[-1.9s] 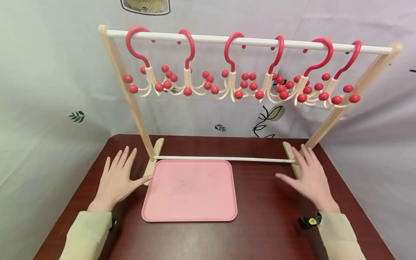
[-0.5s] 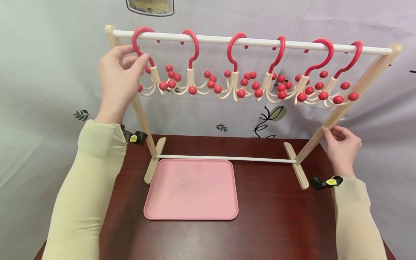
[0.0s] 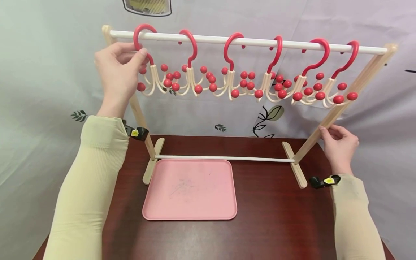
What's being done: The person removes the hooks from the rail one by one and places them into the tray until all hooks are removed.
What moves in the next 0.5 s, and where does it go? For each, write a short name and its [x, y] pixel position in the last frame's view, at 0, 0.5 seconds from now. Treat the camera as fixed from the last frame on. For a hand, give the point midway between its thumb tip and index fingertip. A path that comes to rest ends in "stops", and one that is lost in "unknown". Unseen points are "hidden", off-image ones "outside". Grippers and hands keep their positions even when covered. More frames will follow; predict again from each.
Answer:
red and cream multi-prong hook: [153, 72] [151, 63]
left hand: [139, 46] [134, 32]

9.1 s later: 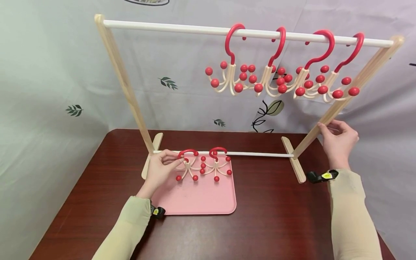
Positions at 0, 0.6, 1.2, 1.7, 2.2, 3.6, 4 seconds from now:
left hand: [176, 159] [178, 159] [180, 140] [190, 98] [203, 54] [231, 40] unknown

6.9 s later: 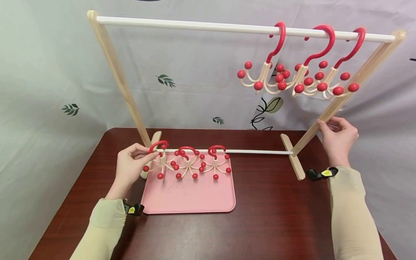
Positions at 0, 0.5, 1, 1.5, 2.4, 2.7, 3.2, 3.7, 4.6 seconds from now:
left hand: [148, 154] [152, 155] [153, 157] [152, 146] [188, 119] [213, 102] [260, 51] [277, 44] [266, 35]

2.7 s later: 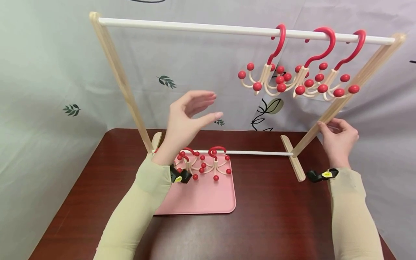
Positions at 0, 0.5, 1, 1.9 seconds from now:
red and cream multi-prong hook: [266, 70] [266, 70] [267, 71] [261, 64]
left hand: [214, 103] [261, 52] [277, 46] [267, 37]

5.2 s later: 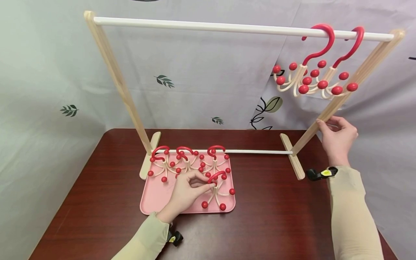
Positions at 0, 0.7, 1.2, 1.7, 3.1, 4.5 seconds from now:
left hand: [209, 186] [211, 185] [212, 185] [210, 182] [214, 160] [281, 92]

